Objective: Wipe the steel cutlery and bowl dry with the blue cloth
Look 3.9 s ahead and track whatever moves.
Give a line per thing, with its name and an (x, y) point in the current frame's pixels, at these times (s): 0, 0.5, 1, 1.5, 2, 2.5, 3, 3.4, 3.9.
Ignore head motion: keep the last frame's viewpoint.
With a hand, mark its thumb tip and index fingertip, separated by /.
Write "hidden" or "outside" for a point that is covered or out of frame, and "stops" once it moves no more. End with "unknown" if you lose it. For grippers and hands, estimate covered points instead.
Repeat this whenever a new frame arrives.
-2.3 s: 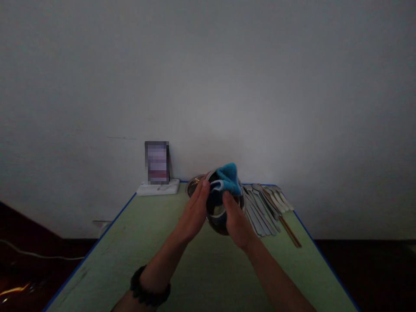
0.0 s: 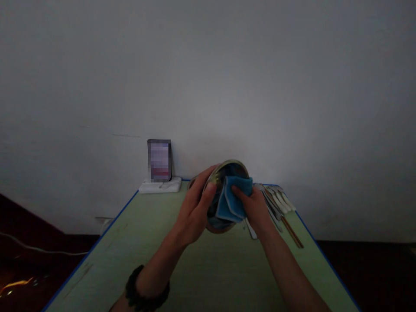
steel bowl: (226, 196) (215, 200) (215, 218) (215, 235) (205, 210) (215, 219) (212, 215) (207, 185) (212, 209)
blue cloth: (233, 198) (233, 195) (233, 200) (230, 207) (229, 213) (232, 204) (236, 206) (228, 205) (234, 203)
left hand: (214, 183)/(217, 167) (201, 178)/(211, 166) (204, 195)/(216, 189) (206, 205)/(210, 206) (191, 183)/(191, 181) (205, 197)/(217, 182) (207, 197)/(212, 191) (189, 175)/(193, 168) (204, 185)/(213, 181)
right hand: (235, 186)/(234, 186) (233, 185)/(234, 187) (232, 194)/(231, 190) (224, 205)/(223, 196) (227, 195)/(229, 200) (231, 192)/(233, 192) (234, 194)/(234, 195) (234, 189)/(234, 192) (237, 189)/(237, 193)

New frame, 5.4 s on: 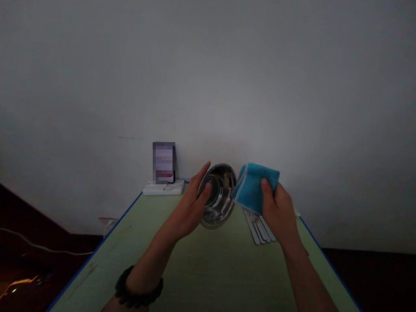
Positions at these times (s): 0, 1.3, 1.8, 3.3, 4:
steel bowl: (217, 196) (229, 202) (226, 199) (236, 207) (235, 200)
blue cloth: (256, 186) (210, 198) (210, 206) (228, 205) (226, 213)
left hand: (211, 183)/(209, 163) (202, 175)/(221, 179) (200, 174)/(212, 181) (219, 185)/(233, 176) (212, 182)/(222, 173)
right hand: (265, 181)/(260, 191) (212, 213)/(209, 187) (216, 219)/(201, 202) (224, 199)/(226, 186) (220, 205)/(218, 199)

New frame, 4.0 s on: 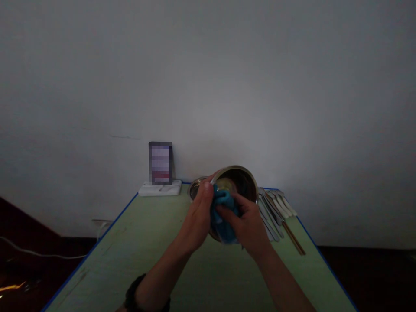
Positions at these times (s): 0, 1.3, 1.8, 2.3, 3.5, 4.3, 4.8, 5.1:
steel bowl: (233, 201) (217, 194) (217, 198) (220, 207) (228, 194) (229, 200) (224, 220) (224, 226)
blue cloth: (224, 214) (226, 201) (245, 197) hidden (233, 191) (248, 189) (236, 204) (234, 202)
left hand: (210, 183)/(220, 173) (196, 173)/(205, 165) (199, 176)/(210, 173) (205, 180)/(214, 178) (213, 193)/(219, 171) (208, 185)/(220, 171) unknown
right hand: (218, 206)/(216, 200) (234, 202)/(235, 189) (261, 182)/(259, 187) unknown

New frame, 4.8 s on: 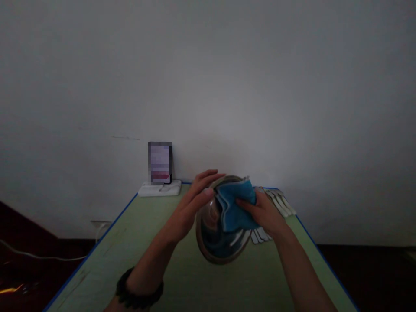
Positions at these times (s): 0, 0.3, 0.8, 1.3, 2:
steel bowl: (225, 220) (225, 226) (221, 192) (218, 203) (217, 193)
blue cloth: (237, 204) (234, 201) (230, 194) (233, 194) (275, 178)
right hand: (237, 200)/(232, 192) (236, 198)/(235, 193) (232, 194)/(229, 189) (236, 190)/(230, 188) (275, 177)/(272, 186)

